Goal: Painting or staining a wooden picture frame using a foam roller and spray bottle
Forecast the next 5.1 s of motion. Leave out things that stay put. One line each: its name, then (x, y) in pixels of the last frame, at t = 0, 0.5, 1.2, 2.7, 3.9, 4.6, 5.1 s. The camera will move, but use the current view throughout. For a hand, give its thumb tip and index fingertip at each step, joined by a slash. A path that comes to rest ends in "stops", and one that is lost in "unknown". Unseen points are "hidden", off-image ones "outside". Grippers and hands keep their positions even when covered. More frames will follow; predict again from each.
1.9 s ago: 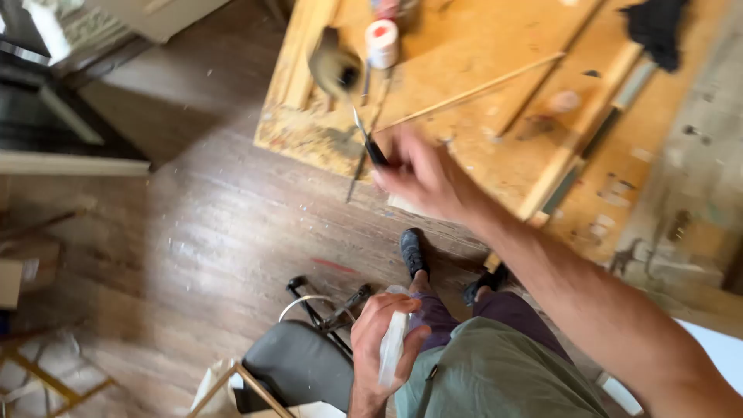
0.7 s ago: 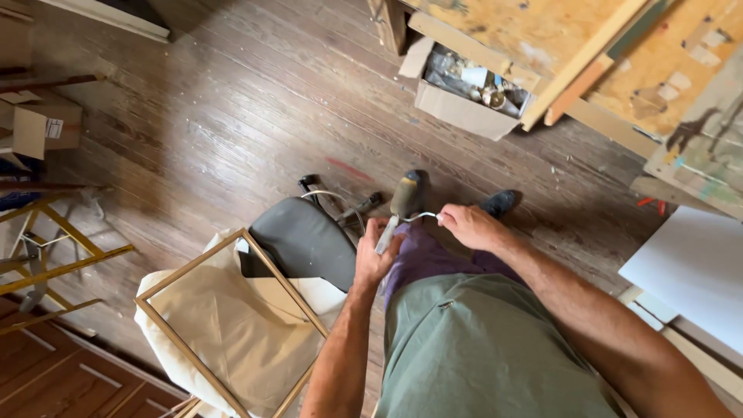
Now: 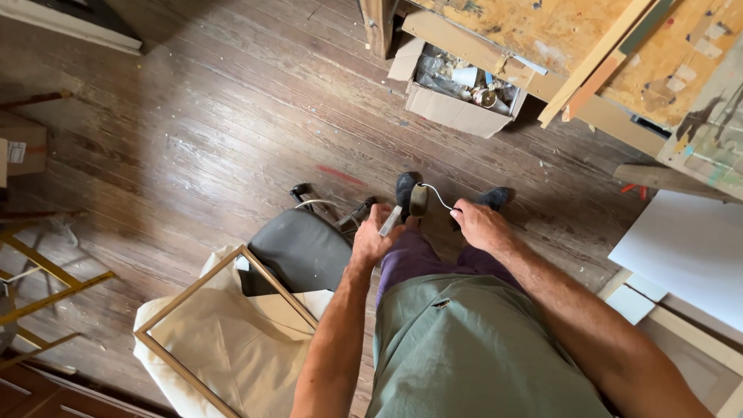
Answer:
small foam paint roller: (420, 200) (430, 218) (457, 228) (489, 239) (680, 130) (712, 60) (723, 39)
clear plastic spray bottle: (389, 223) (396, 231) (406, 230) (497, 218) (642, 211) (718, 37) (716, 36)
left hand: (406, 226)/(390, 211) (408, 238)/(397, 225) (438, 228)/(432, 221) (499, 227)/(502, 221) (662, 228)/(703, 185) (736, 65)/outside (736, 61)/outside
right hand: (454, 212)/(455, 212) (456, 221)/(453, 234) (482, 250)/(484, 240) (486, 268)/(484, 268) (665, 192)/(653, 183) (695, 120)/(669, 117) (703, 100)/(675, 100)

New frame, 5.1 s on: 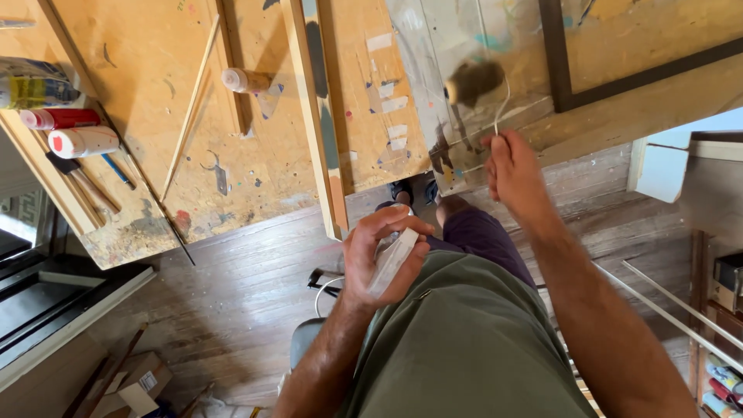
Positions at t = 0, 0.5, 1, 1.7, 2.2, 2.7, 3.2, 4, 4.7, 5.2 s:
small foam paint roller: (477, 84) (472, 54) (482, 100) (485, 56) (470, 94) (467, 107) (518, 92) (474, 111) (481, 53) (455, 64)
clear plastic spray bottle: (392, 260) (385, 259) (375, 255) (372, 250) (368, 227) (370, 189) (440, 183) (373, 178) (378, 185) (380, 182)
left hand: (427, 244)/(407, 208) (419, 244)/(400, 209) (407, 242)/(388, 208) (407, 237)/(385, 202) (403, 209)/(380, 183) (399, 165)/(375, 143) (468, 186)/(430, 133) (413, 157)/(351, 112) (414, 171)/(362, 131) (410, 170)/(371, 131)
right hand: (500, 139)/(484, 145) (494, 111)/(479, 119) (504, 155)/(490, 162) (499, 117)/(492, 129) (487, 149)/(478, 161) (482, 160)/(465, 165) (538, 154)/(522, 160) (491, 163)/(477, 171) (502, 110)/(487, 119) (475, 118)/(464, 129)

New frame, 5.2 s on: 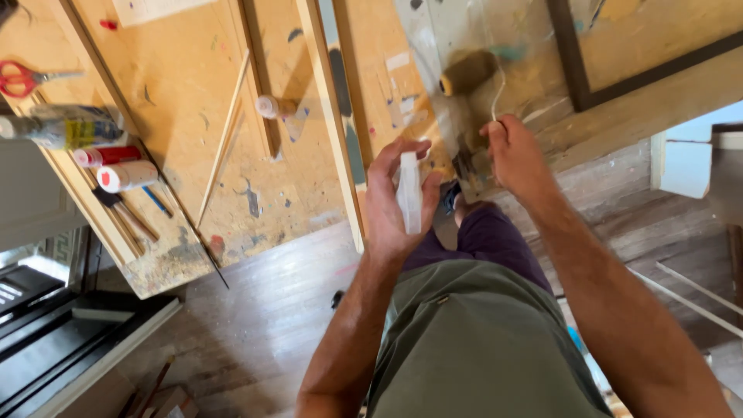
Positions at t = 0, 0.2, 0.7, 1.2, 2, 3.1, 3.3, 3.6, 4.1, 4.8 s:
small foam paint roller: (470, 74) (480, 112) (481, 110) (481, 90) outside (722, 76) (639, 79) (739, 42) (693, 53) (725, 33)
left hand: (441, 173)/(402, 138) (437, 180)/(400, 143) (437, 184)/(392, 141) (418, 260)/(404, 254) (545, 201)/(535, 186) (585, 254)/(561, 252) (604, 276)/(587, 274) (615, 313)/(610, 314) (637, 267)/(624, 266) (628, 269)/(617, 268)
right hand: (495, 123)/(484, 135) (502, 160)/(494, 179) (499, 160)/(484, 172) (503, 140)/(483, 156) (634, 57)/(608, 70) outside (730, 47)/(729, 68) outside outside outside

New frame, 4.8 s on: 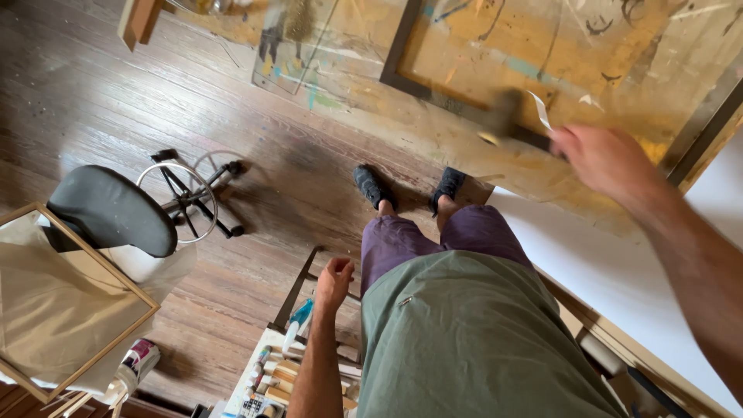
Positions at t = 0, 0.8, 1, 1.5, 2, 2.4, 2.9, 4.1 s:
small foam paint roller: (503, 116) (485, 112) (556, 152) (503, 127) (551, 151) (420, 94) (478, 110) (460, 94)
left hand: (351, 264)/(350, 263) (338, 261)/(340, 262) (335, 256)/(337, 258) (341, 253)/(342, 253) (344, 257)/(344, 258) (338, 255)/(338, 256) stops
right hand: (556, 136)/(554, 156) (539, 131)/(539, 150) (611, 175)/(611, 187) (555, 148)/(553, 160) (610, 173)/(607, 183) (470, 110)/(485, 130) (531, 137)/(529, 144) (509, 122)/(515, 131)

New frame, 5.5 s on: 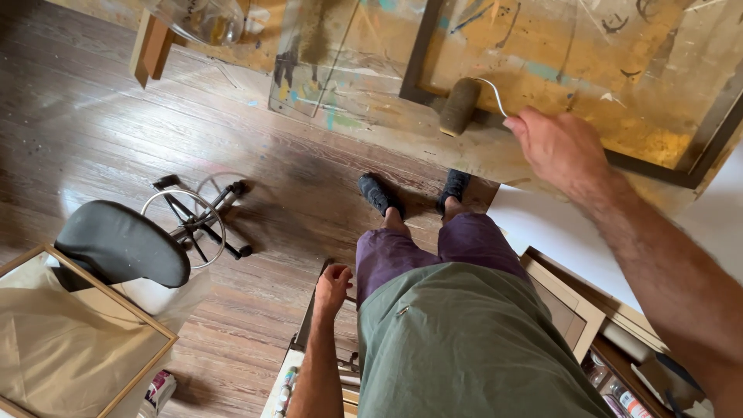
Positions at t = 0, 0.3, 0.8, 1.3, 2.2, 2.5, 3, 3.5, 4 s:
small foam paint roller: (460, 107) (541, 126) (507, 139) (522, 124) (517, 119) (603, 150) (581, 147) (596, 156) (618, 65)
left hand: (348, 270)/(350, 271) (351, 271)/(352, 271) (352, 272)/(354, 272) (353, 269)/(353, 270) (389, 261)/(382, 261) (392, 268)/(390, 270) (386, 269)/(384, 269) (385, 268)/(384, 268) (351, 249)/(351, 251)
right hand: (510, 125)/(525, 140) (600, 146)/(604, 159) (561, 155)/(570, 171) (580, 144)/(595, 161) (563, 137)/(581, 147) (648, 173)/(674, 181) (629, 169)/(650, 176) (651, 184)/(657, 187) (596, 145)/(583, 150)

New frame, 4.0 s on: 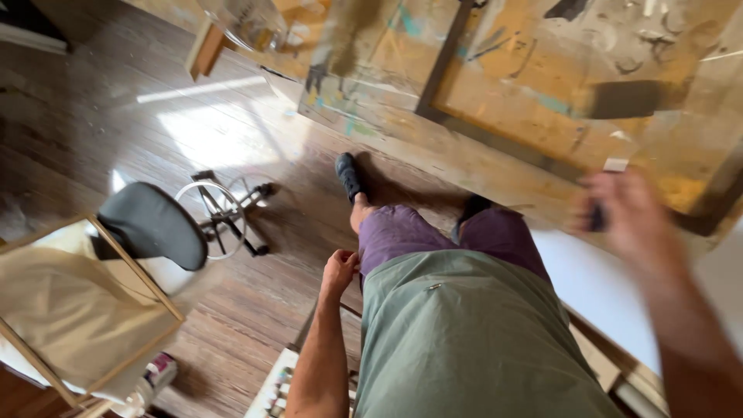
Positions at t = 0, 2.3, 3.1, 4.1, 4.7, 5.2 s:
small foam paint roller: (623, 101) outside stops
small dark paint bottle: hidden hidden outside outside (371, 36) (245, 44)
left hand: (357, 255)/(357, 257) (260, 203)/(264, 208) (264, 183)/(266, 186) (252, 195)/(257, 199) (252, 196)/(257, 201) (215, 48)/(230, 49)
right hand: (602, 178)/(591, 182) outside outside (365, 17)/outside (377, 37)/(391, 29) (267, 69)/(263, 86)

